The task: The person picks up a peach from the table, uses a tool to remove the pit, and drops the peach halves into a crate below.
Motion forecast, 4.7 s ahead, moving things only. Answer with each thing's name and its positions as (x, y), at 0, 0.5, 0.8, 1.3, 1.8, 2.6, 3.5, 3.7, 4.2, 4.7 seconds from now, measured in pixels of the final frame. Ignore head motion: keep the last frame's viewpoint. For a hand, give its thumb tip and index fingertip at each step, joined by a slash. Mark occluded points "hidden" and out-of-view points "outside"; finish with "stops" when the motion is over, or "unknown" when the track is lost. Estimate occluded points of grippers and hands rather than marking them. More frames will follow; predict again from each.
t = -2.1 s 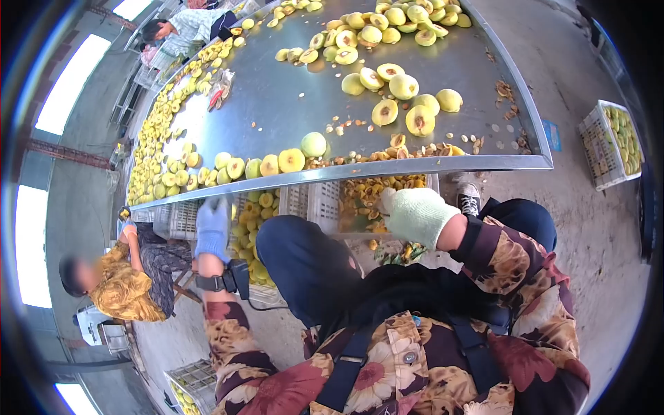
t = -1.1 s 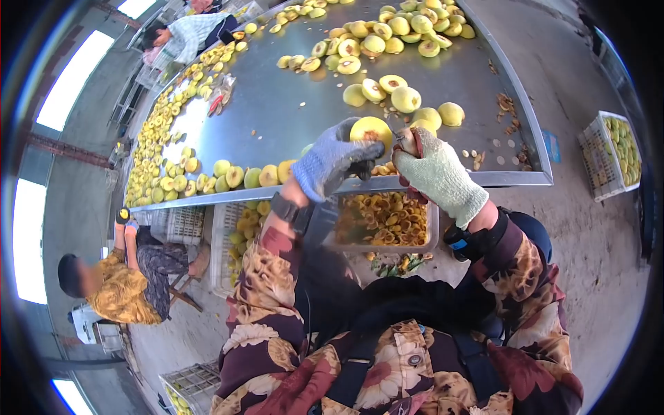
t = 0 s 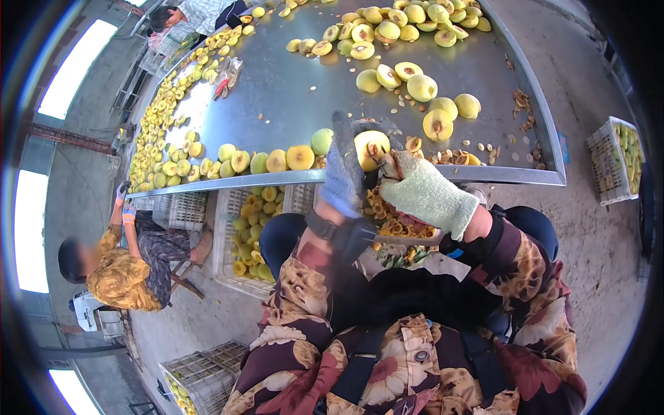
metal pitting tool: (383, 160) (388, 159) (384, 154) (381, 164) (379, 175) (375, 176) hidden hidden hidden (390, 156)
yellow peach half: (368, 81) (368, 81) (368, 81) (368, 81) (368, 81) (368, 81) (368, 81) (368, 81) (358, 77) (361, 137)
left hand: (359, 129)/(378, 122) (351, 140)/(368, 122) (372, 156)/(348, 117) (382, 147)/(356, 122) (364, 134)/(378, 127) (354, 125)/(379, 134) (254, 178)/(250, 170) (331, 104)/(321, 86) (372, 83)/(360, 70) (365, 159)/(361, 129)
right hand: (379, 178)/(385, 182) (384, 178)/(381, 186) (384, 169)/(395, 168) (385, 181)/(390, 170) (380, 195)/(388, 197) (385, 194)/(382, 206) (389, 228)/(396, 215) (394, 220)/(397, 206) (407, 187)/(418, 179) (394, 167)/(402, 165)

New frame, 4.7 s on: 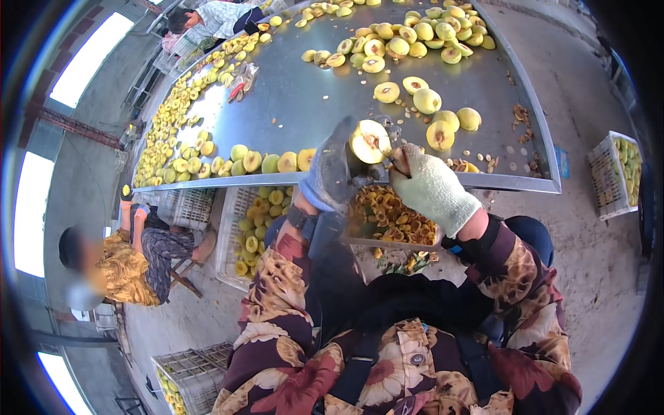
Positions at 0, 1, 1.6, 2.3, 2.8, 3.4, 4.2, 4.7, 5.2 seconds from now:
metal pitting tool: (395, 159) (392, 165) (389, 170) (385, 178) hidden hidden (425, 133) (407, 111) (357, 133)
yellow peach half: (369, 141) (378, 156) (376, 156) (383, 160) (332, 161) hidden hidden hidden hidden
yellow peach half: (386, 92) (386, 92) (386, 92) (386, 92) (386, 92) (386, 92) (396, 130) (359, 123) (344, 126)
left hand: (372, 161)/(369, 134) (392, 155)/(378, 125) (383, 152)/(355, 128) (378, 148)/(371, 121) (326, 154)/(332, 141) (358, 96)/(352, 85) (407, 137)/(394, 121) (369, 141)/(364, 115) (351, 133)/(341, 112)
right hand: (398, 169)/(405, 167) (393, 184)/(395, 168) (381, 177)/(390, 192) (391, 197)/(384, 209) (407, 229)/(408, 223) (418, 228)/(413, 219) (411, 141)/(414, 141) (390, 119)/(397, 117) (355, 146)/(368, 145)

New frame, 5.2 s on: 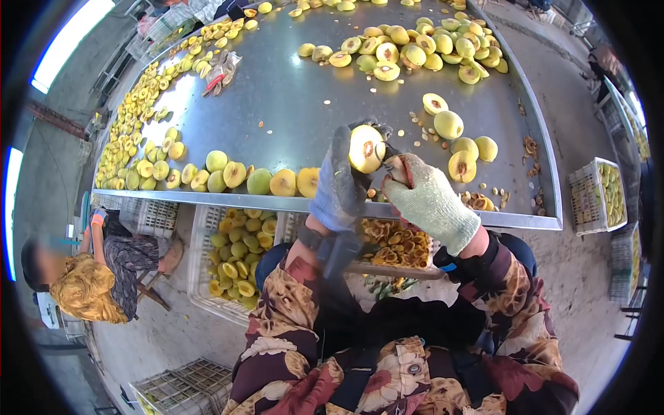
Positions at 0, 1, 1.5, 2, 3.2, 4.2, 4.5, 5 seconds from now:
metal pitting tool: (391, 165) (376, 189) (384, 194) (393, 197) hidden (443, 202) (441, 200) (431, 214)
yellow peach half: (366, 148) (371, 171) (376, 176) (388, 178) hidden hidden hidden hidden
yellow peach half: (435, 104) (435, 104) (435, 104) (435, 104) (439, 105) (437, 190) (444, 194) (432, 196)
left hand: (374, 158)/(363, 130) (366, 148)/(375, 145) (388, 177)/(365, 146) (391, 182)/(369, 148) (435, 100)/(417, 88) (424, 199)/(426, 161) (440, 197)/(438, 167) (424, 182)/(415, 163)
right hand: (390, 181)/(401, 180) (371, 208)/(376, 209) (384, 214)/(378, 227) (391, 220)/(399, 207) (437, 256)/(442, 247) (444, 222)/(444, 213) (437, 224)/(439, 219) (426, 229)/(426, 230)

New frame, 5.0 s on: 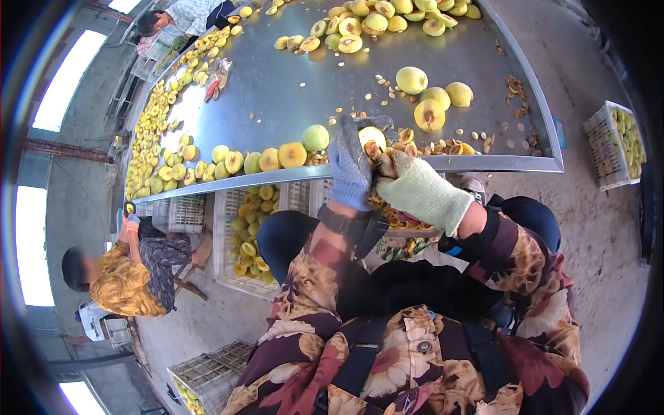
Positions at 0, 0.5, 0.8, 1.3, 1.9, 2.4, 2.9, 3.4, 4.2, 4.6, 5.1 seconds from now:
metal pitting tool: (382, 162) (384, 165) (386, 166) (388, 160) (381, 147) (378, 156) (379, 163) (375, 171) (368, 178) (400, 195) hidden
yellow peach half: (371, 143) (374, 149) (377, 151) (379, 147) (369, 133) (352, 146) (366, 147) (365, 153) (363, 155) (347, 156) hidden
left hand: (367, 133)/(363, 118) (388, 149)/(359, 118) (388, 145)/(370, 118) (368, 148)/(357, 117) (345, 125)/(329, 117) (325, 128)/(351, 125) (349, 132)/(354, 123) (345, 132)/(343, 118) (334, 119)/(374, 123) (336, 163)/(328, 123) (280, 160)/(270, 152)
right hand: (375, 176)/(383, 179) (391, 182)/(390, 191) (385, 188)/(390, 189) (396, 181)/(403, 162) (394, 165)/(397, 149) (382, 173)/(388, 163) (382, 185)/(390, 178) (381, 189)/(382, 199) (374, 203)/(374, 214) (417, 210)/(409, 204) (418, 239)/(415, 230)

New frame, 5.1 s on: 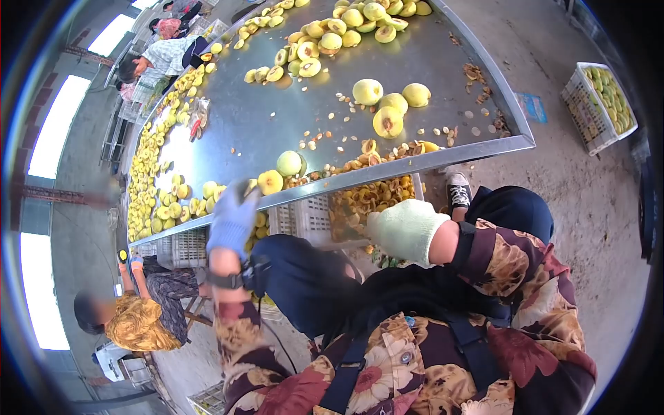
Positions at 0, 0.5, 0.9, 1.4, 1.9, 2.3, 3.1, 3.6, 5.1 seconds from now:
metal pitting tool: hidden hidden hidden (342, 177) (341, 182) (334, 191) (335, 202) (340, 194) hidden
yellow peach half: (388, 122) (384, 119) (319, 159) (321, 173) (325, 176) (323, 176) (328, 184) (330, 179) hidden
left hand: (255, 190)/(247, 183) (376, 126)/(383, 114) (329, 153)/(328, 143) (337, 180)/(317, 158) (324, 173)/(316, 157) (327, 175)/(312, 160) (315, 169)/(322, 161) (336, 168)/(318, 157) (378, 118)/(377, 92)
right hand: (391, 242)/(387, 234) (400, 235)/(396, 227) (412, 228)/(409, 220) (342, 195)/(354, 185) (351, 209)/(354, 201) (326, 184)/(336, 210) (335, 225)/(343, 229) (338, 213)/(346, 214) (396, 234)/(391, 227)

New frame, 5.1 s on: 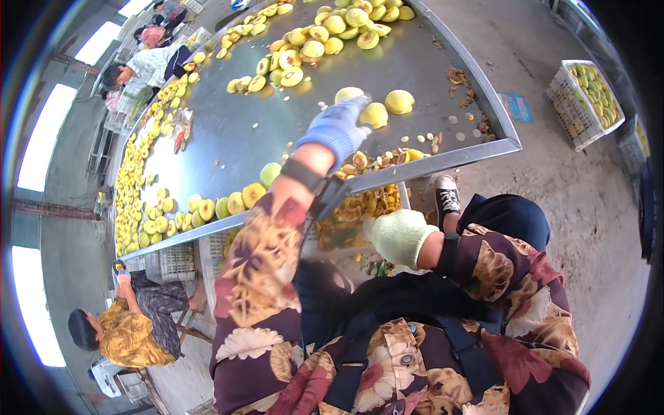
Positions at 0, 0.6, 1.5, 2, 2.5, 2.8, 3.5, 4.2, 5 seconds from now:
metal pitting tool: hidden (356, 204) (340, 181) (339, 190) (332, 195) (331, 198) (338, 213) (380, 197) (378, 193)
red-stained yellow peach half: (373, 115) (320, 140) (321, 174) (323, 179) (324, 176) (321, 187) (327, 185) (333, 184) (362, 183)
left hand: (362, 127)/(360, 100) (316, 142)/(329, 127) (337, 170)/(311, 150) (319, 162)/(316, 152) (314, 163)/(315, 154) (332, 176)/(327, 153) (335, 185)/(332, 169) (333, 179)/(328, 154) (358, 171)/(364, 157)
right hand: (383, 243)/(377, 237) (361, 214)/(365, 205) (345, 206)/(348, 193) (334, 211)/(344, 214) (340, 209)/(339, 223) (339, 212)/(340, 224) (355, 236)/(357, 247) (385, 213)/(388, 198) (386, 213)/(385, 198)

